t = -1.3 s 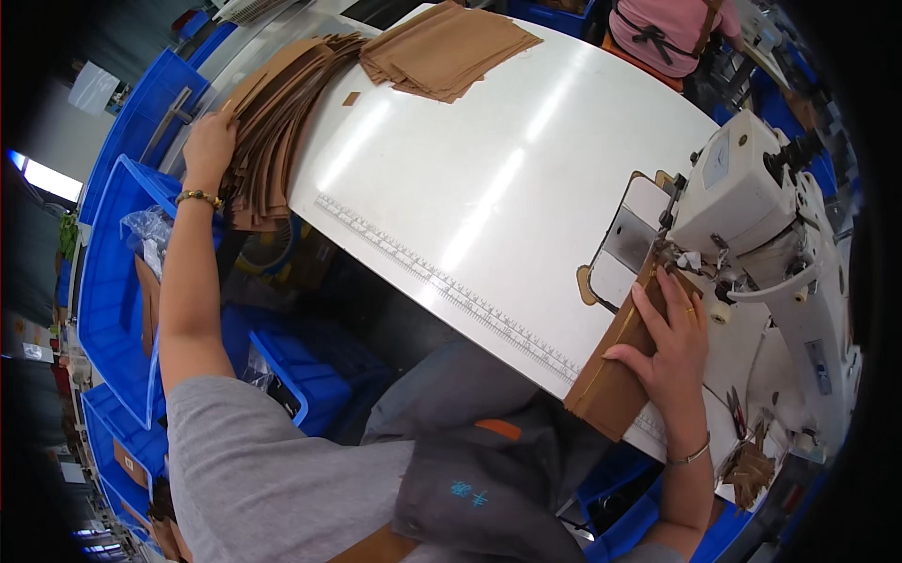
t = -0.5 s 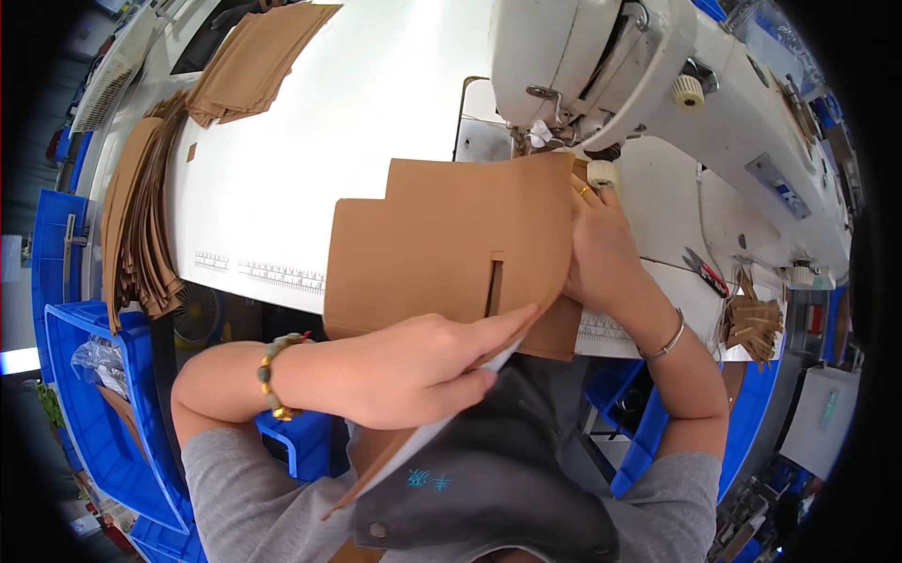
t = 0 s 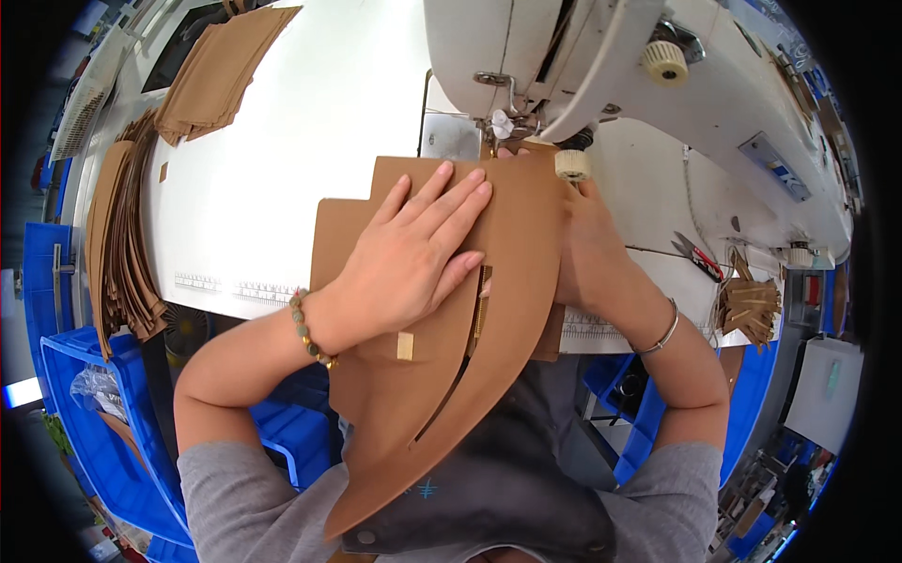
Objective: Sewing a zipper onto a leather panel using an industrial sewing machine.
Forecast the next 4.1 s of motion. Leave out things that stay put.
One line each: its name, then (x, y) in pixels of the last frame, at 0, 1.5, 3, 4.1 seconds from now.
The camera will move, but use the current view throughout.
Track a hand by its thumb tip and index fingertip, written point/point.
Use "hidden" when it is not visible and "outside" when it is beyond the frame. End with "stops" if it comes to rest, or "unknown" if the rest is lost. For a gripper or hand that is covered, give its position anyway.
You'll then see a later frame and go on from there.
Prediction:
brown leather panel with zipper slot: (437, 324) (441, 262) stops
gold zipper with brown fabric lining: (482, 307) (490, 247) stops
left hand: (468, 257)/(481, 189) (468, 161)/(464, 131) (455, 205)/(486, 167) (467, 192)/(485, 171)
right hand: (499, 261)/(493, 189) (497, 270)/(490, 195) (513, 256)/(490, 198) (526, 259)/(501, 210)

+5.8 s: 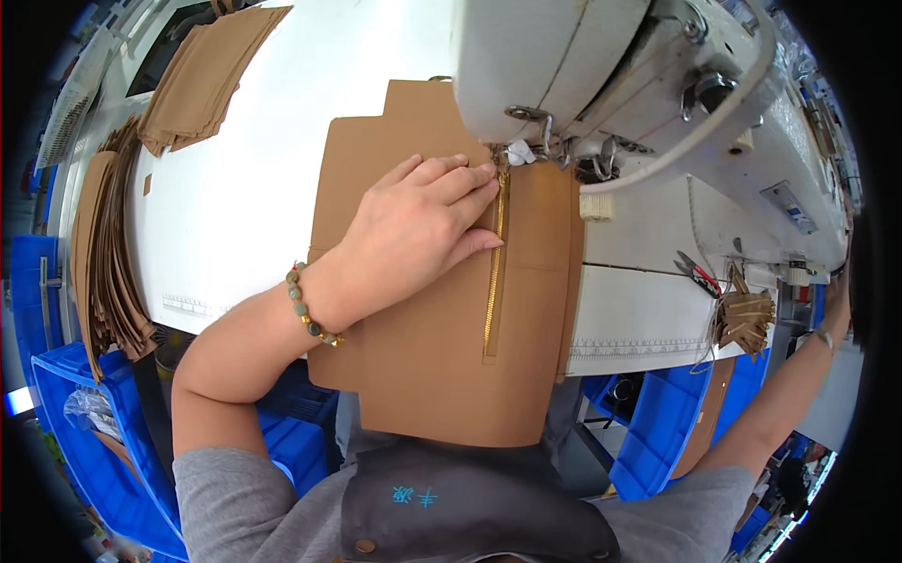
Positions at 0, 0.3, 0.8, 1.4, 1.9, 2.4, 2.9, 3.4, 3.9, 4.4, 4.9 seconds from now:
left hand: (489, 239)/(491, 187) (487, 237)/(491, 183) (486, 248)/(488, 180) (489, 248)/(491, 183) (487, 249)/(492, 182) (488, 248)/(492, 178) (488, 248)/(491, 178) (484, 253)/(498, 200) (481, 256)/(503, 209) (482, 271)/(488, 186) (483, 270)/(488, 188)

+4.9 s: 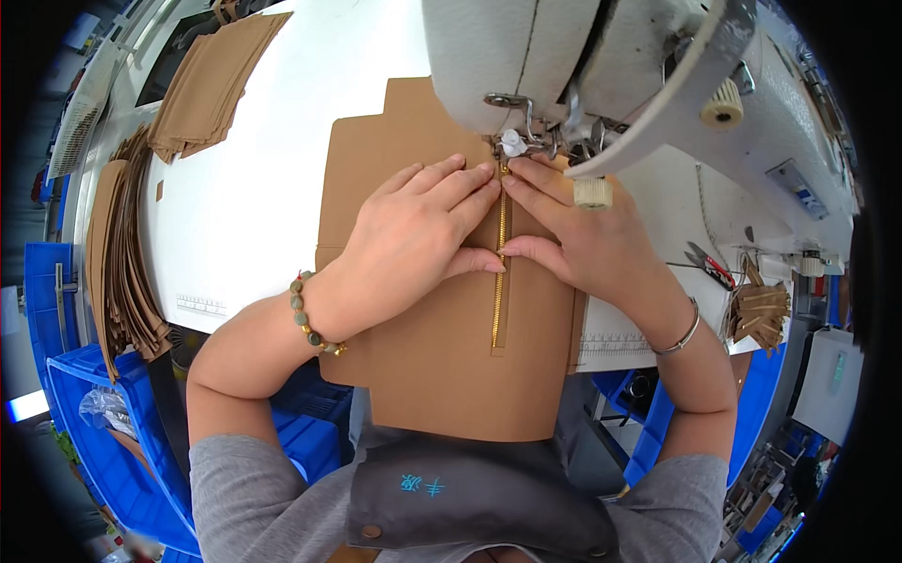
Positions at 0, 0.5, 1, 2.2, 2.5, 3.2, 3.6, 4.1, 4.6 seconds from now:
brown leather panel with zipper slot: (454, 279) (454, 268) (453, 260) (451, 229) (451, 234) stops
gold zipper with brown fabric lining: (502, 253) (503, 246) (500, 236) (505, 222) (505, 224) (506, 232) (505, 232) (504, 246) (507, 242)
left hand: (489, 265)/(490, 182) (492, 252)/(492, 171) (490, 244)/(485, 167) (436, 323)/(448, 306) (427, 315)/(444, 292) (456, 378)/(493, 335) (464, 377)/(492, 336) (488, 422)/(490, 339) (466, 357)/(487, 323)
right hand: (507, 251)/(509, 172) (513, 238)/(513, 169) (509, 233)/(512, 162) (543, 344)/(550, 335) (498, 343)/(501, 326) (507, 374)/(505, 347) (514, 372)/(501, 352) (572, 366)/(581, 350) (506, 369)/(507, 339)

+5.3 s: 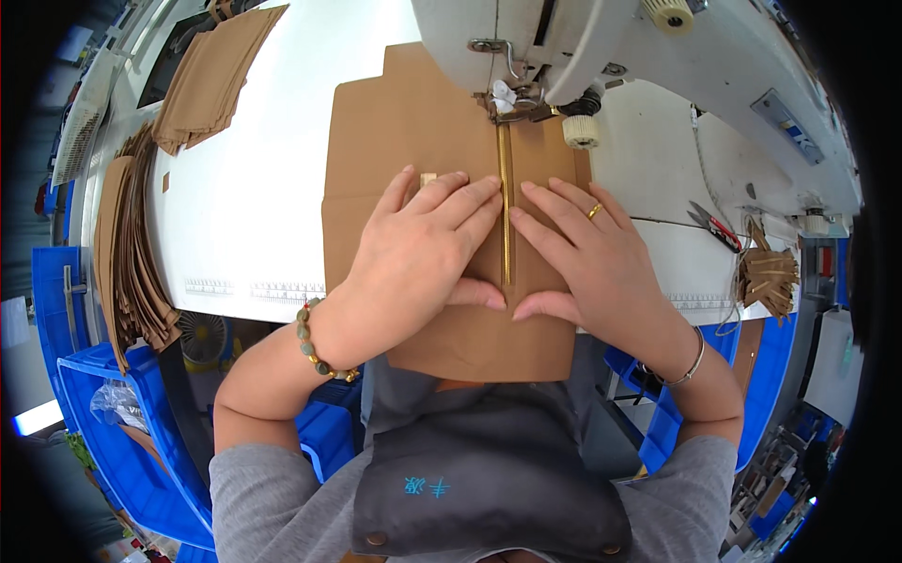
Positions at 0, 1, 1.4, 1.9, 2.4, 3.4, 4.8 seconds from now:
brown leather panel with zipper slot: (454, 169) (449, 129) (452, 133) (437, 98) (433, 95) (425, 91) (417, 85)
gold zipper with brown fabric lining: (506, 190) (502, 137) (504, 136) (503, 132) (501, 132) hidden hidden
left hand: (492, 297)/(495, 195) (489, 231)/(484, 151) (489, 238)/(490, 177) (492, 188)/(486, 140) (490, 208)/(491, 143) (495, 213)/(492, 147) (498, 194)/(489, 133)
right hand: (526, 310)/(521, 219) (517, 250)/(517, 182) (517, 257)/(516, 201) (513, 212)/(516, 158) (515, 213)/(513, 156) (519, 202)/(525, 157) (517, 191)/(529, 158)

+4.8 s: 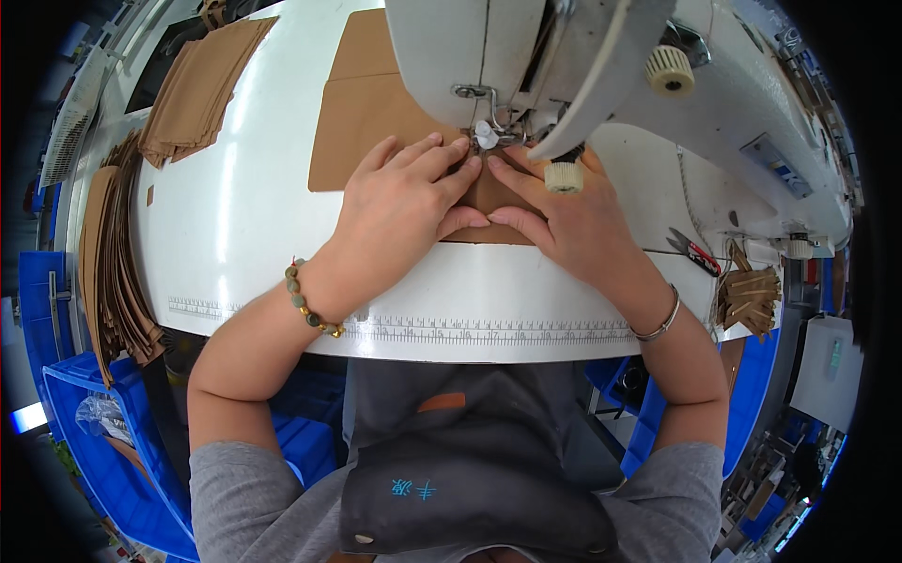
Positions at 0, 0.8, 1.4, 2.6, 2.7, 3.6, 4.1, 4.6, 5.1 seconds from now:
brown leather panel with zipper slot: (402, 110) (588, 157) (583, 159) (600, 173) (616, 185) (526, 181) (525, 151) stops
gold zipper with brown fabric lining: hidden (580, 169) (575, 168) (597, 251) (618, 265) (526, 172) (531, 166) (545, 171) (543, 168)
left hand: (479, 222)/(472, 160) (467, 235)/(465, 165) (440, 205)/(466, 170) (515, 203)/(547, 163) (532, 220)/(573, 178) (434, 220)/(472, 179) (440, 192)/(467, 162) (452, 228)/(462, 192) (427, 148)/(431, 117)

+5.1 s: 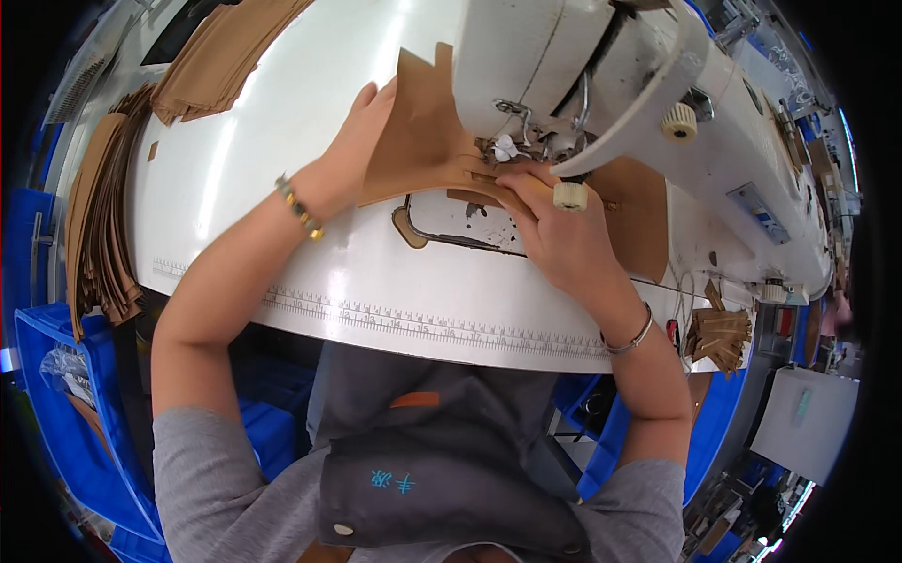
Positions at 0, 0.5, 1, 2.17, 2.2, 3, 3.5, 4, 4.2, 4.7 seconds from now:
brown leather panel with zipper slot: (528, 169) (528, 170) (523, 169) (534, 176) (535, 174) (532, 170) (531, 170) (536, 172) (543, 175) (578, 180)
gold zipper with brown fabric lining: (543, 189) (541, 195) (539, 195) (548, 190) (548, 190) (544, 189) (543, 189) (550, 188) (552, 185) (601, 198)
left hand: (436, 152)/(446, 124) (470, 130)/(478, 110) (373, 56)/(371, 37) (473, 220)/(482, 175) (475, 220)/(483, 176) (488, 221)/(491, 187) (490, 222)/(490, 188) (485, 224)/(489, 184) (479, 222)/(483, 180) (464, 224)/(469, 177)
right hand: (508, 202)/(507, 183) (515, 207)/(513, 193) (497, 245)/(496, 194) (760, 234)/(758, 223) (807, 243)/(802, 235) (840, 278)/(832, 278) (834, 286)/(827, 280) (818, 297)/(813, 288) (794, 311)/(792, 293) (490, 218)/(510, 190)

